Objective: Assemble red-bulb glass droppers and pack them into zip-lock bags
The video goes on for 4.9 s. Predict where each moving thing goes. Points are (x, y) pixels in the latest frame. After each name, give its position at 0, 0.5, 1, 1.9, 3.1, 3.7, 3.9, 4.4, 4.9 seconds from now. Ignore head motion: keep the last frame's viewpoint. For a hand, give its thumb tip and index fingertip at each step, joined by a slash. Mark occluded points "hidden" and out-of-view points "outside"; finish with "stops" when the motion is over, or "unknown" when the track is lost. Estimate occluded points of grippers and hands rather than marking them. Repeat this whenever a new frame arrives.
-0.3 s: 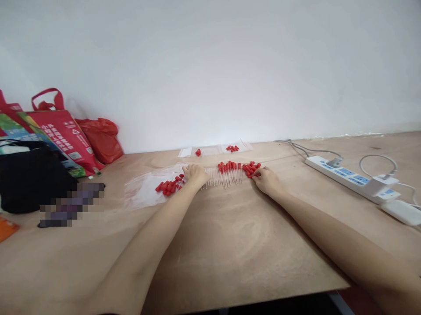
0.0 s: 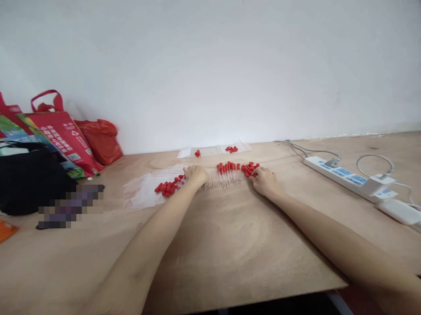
clear glass dropper tube: hidden (210, 191) (210, 193) (213, 199) (213, 197) hidden hidden hidden hidden
red rubber bulb: (253, 177) (227, 187) (221, 193) (221, 197) (224, 197) (185, 173) hidden hidden hidden
left hand: (205, 174)/(204, 175) (205, 194)/(208, 193) (208, 196)/(212, 194) (210, 200)/(216, 200) (211, 199)/(212, 201) (181, 177)/(181, 179) (186, 179)/(185, 180) (199, 179)/(198, 181) (207, 179)/(204, 179)
right hand: (252, 176)/(253, 177) (229, 190)/(223, 188) (222, 196)/(218, 195) (221, 199)/(218, 200) (219, 201)/(220, 200) (252, 170)/(255, 168) (250, 172)/(252, 171) (251, 170)/(249, 170) (250, 168)/(248, 168)

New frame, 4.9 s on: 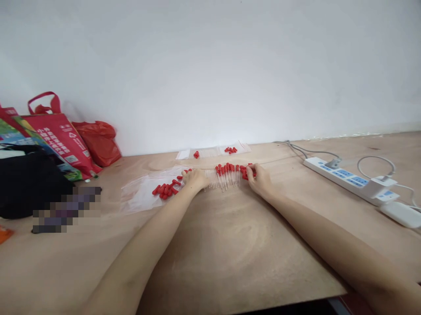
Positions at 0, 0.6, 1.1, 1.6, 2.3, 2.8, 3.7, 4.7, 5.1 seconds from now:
clear glass dropper tube: hidden (204, 191) (206, 193) (209, 195) (212, 199) (213, 201) (184, 181) hidden hidden
red rubber bulb: (250, 173) (231, 185) (231, 186) (222, 194) (223, 198) (225, 200) (191, 172) hidden hidden
left hand: (205, 181)/(202, 181) (200, 193)/(205, 192) (203, 197)/(205, 197) (204, 198)/(208, 198) (204, 201)/(214, 198) (203, 202)/(214, 201) (185, 183)/(184, 176) (194, 176)/(193, 177) (196, 177)/(193, 175)
right hand: (249, 170)/(247, 170) (233, 188)/(227, 182) (231, 190)/(234, 185) (223, 199)/(221, 192) (223, 200)/(219, 200) (221, 204)/(220, 204) (228, 192)/(230, 184) (226, 198)/(226, 190) (227, 198)/(227, 193)

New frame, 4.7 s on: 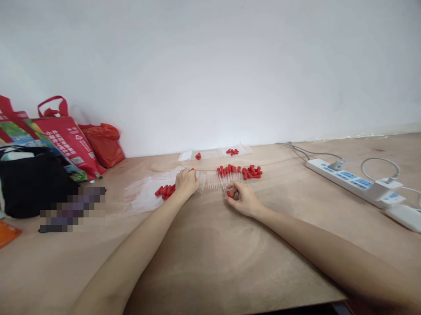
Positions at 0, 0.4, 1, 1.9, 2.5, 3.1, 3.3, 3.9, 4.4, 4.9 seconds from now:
red rubber bulb: (230, 193) (230, 195) (230, 187) (225, 201) (225, 206) (225, 202) (213, 184) hidden hidden hidden
clear glass dropper tube: hidden hidden (209, 196) (214, 201) (215, 207) (215, 203) (204, 190) hidden hidden hidden
left hand: (196, 178)/(195, 178) (198, 178)/(195, 176) (204, 197)/(205, 198) (209, 205)/(215, 202) (210, 208)/(217, 208) (211, 207)/(220, 202) (195, 196)/(205, 187) (186, 187)/(188, 183) (206, 184)/(203, 183) (206, 184)/(202, 184)
right hand: (228, 199)/(227, 191) (228, 199)/(228, 195) (229, 191)/(224, 187) (222, 204)/(218, 204) (221, 210)/(217, 209) (221, 206)/(219, 204) (227, 196)/(224, 187) (252, 175)/(251, 174) (255, 173)/(255, 172) (250, 176)/(251, 178)

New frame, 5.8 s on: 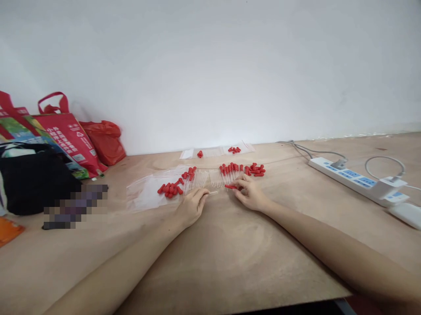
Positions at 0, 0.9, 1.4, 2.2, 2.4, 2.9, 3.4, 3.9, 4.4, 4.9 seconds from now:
clear glass dropper tube: (211, 192) (216, 199) (218, 203) hidden hidden hidden hidden hidden hidden hidden
red rubber bulb: (232, 186) (227, 198) (227, 203) (182, 181) hidden hidden hidden hidden hidden hidden
clear glass dropper tube: hidden hidden hidden hidden hidden hidden hidden (205, 178) (214, 194) (217, 197)
red rubber bulb: hidden hidden hidden hidden hidden hidden (257, 173) (253, 173) (227, 193) (227, 196)
left hand: (206, 195)/(210, 195) (211, 202)/(218, 200) (211, 205)/(220, 205) (179, 180)/(183, 176) (183, 184)/(186, 182) (203, 183)/(200, 182) (207, 178)/(205, 177) (203, 177)/(204, 179) (207, 199)/(215, 196) (208, 201)/(218, 198)
right hand: (236, 190)/(230, 188) (224, 201)/(220, 203) (223, 207)/(220, 206) (248, 177)/(247, 176) (256, 175)/(255, 173) (257, 175)/(255, 172) (257, 174)/(256, 173) (253, 175)/(248, 172) (227, 197)/(223, 194) (225, 200)/(220, 200)

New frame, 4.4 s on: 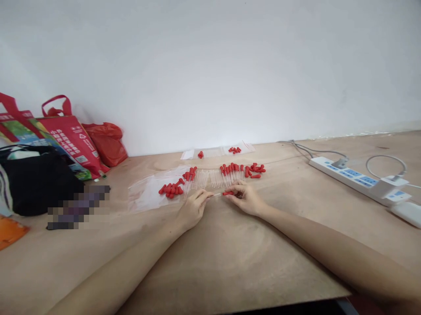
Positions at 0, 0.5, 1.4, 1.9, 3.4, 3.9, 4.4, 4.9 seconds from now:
clear glass dropper tube: (214, 194) (218, 197) (218, 202) (217, 202) hidden hidden hidden hidden
red rubber bulb: (228, 192) (227, 196) (229, 201) (228, 202) hidden hidden hidden hidden
clear glass dropper tube: hidden hidden hidden hidden hidden hidden (208, 176) (215, 194)
red rubber bulb: hidden hidden hidden hidden hidden (257, 171) (249, 175) (229, 195)
left hand: (208, 199)/(216, 196) (208, 201)/(219, 198) (209, 205)/(222, 200) (213, 205)/(223, 201) (192, 186)/(192, 185) (209, 178)/(207, 178) (207, 179)/(207, 181) (208, 197)/(214, 196)
right hand: (228, 196)/(224, 194) (226, 200)/(221, 200) (227, 206)/(222, 204) (224, 207)/(220, 206) (255, 173)/(257, 174) (256, 173)/(257, 172) (249, 179)/(244, 175) (229, 199)/(228, 198)

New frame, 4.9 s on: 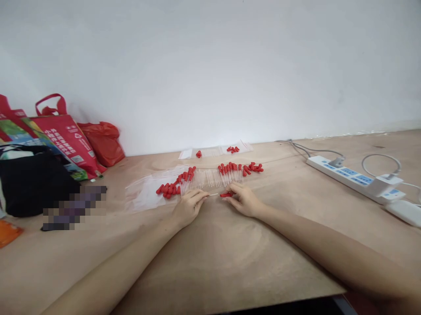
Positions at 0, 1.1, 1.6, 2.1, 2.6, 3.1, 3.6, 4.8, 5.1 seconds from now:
clear glass dropper tube: (212, 194) (217, 201) (216, 203) (184, 178) hidden hidden hidden hidden hidden
red rubber bulb: (226, 194) (229, 201) (226, 203) (190, 168) hidden hidden hidden hidden hidden
red rubber bulb: hidden hidden hidden hidden hidden hidden (261, 170) (225, 195) (226, 197)
left hand: (206, 197)/(211, 196) (207, 204)/(217, 202) (208, 205)/(218, 203) (179, 184)/(186, 178) (185, 187)/(186, 182) (207, 180)/(205, 180) (209, 178)/(205, 175) (205, 201)/(214, 197) (208, 203)/(216, 197)
right hand: (226, 199)/(225, 198) (224, 205)/(223, 205) (222, 207)/(221, 205) (243, 177)/(241, 173) (254, 175)/(254, 171) (258, 172)/(256, 168) (259, 172)/(259, 172) (226, 198)/(222, 198) (224, 201)/(221, 200)

